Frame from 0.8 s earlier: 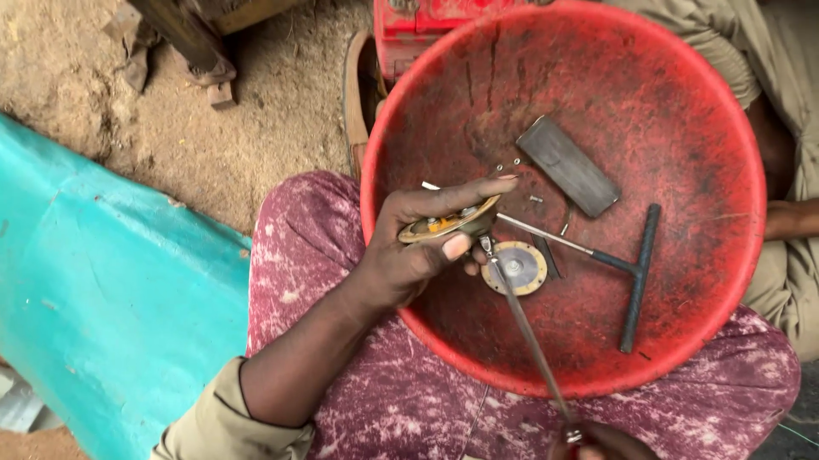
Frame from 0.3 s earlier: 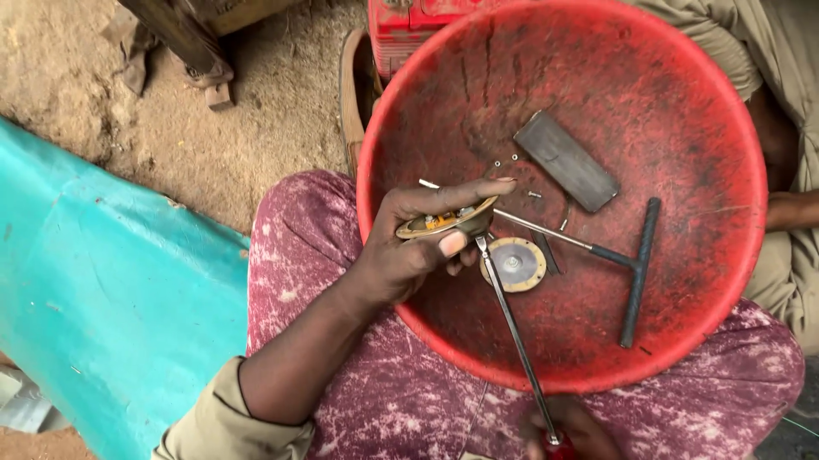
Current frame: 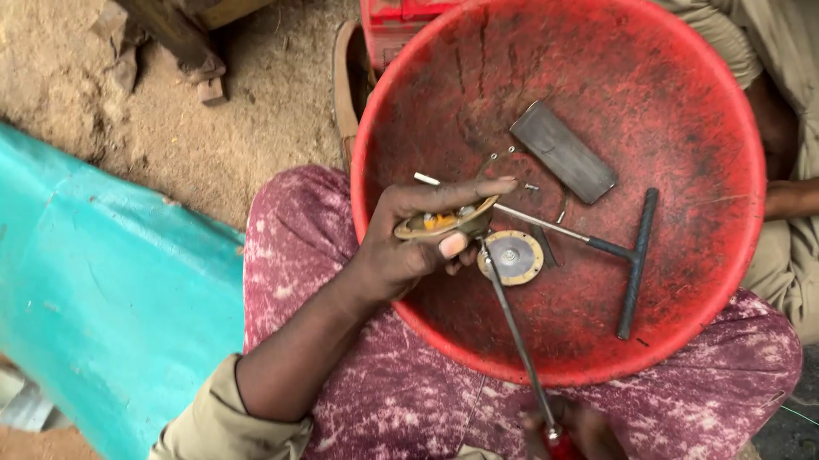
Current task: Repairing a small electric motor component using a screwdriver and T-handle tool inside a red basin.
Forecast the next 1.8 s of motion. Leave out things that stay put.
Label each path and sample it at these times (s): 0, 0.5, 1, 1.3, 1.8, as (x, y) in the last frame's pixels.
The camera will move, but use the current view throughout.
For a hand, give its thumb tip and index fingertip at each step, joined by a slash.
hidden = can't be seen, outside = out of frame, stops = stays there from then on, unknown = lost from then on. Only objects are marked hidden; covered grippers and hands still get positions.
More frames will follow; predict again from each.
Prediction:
round metal motor housing: (448, 221) (445, 221) (467, 224) (507, 270) (527, 315)
long red-handled screwdriver: (526, 360) (522, 361) (537, 359) (754, 332) (682, 238)
left hand: (455, 244)/(501, 187) (437, 253)/(501, 186) (460, 245)/(520, 190) (477, 256)/(532, 261) (532, 338)/(544, 299)
right hand: (560, 432)/(553, 415) (572, 432)/(555, 416) (551, 459)/(545, 428) (623, 382)/(647, 364) (558, 352)/(585, 329)

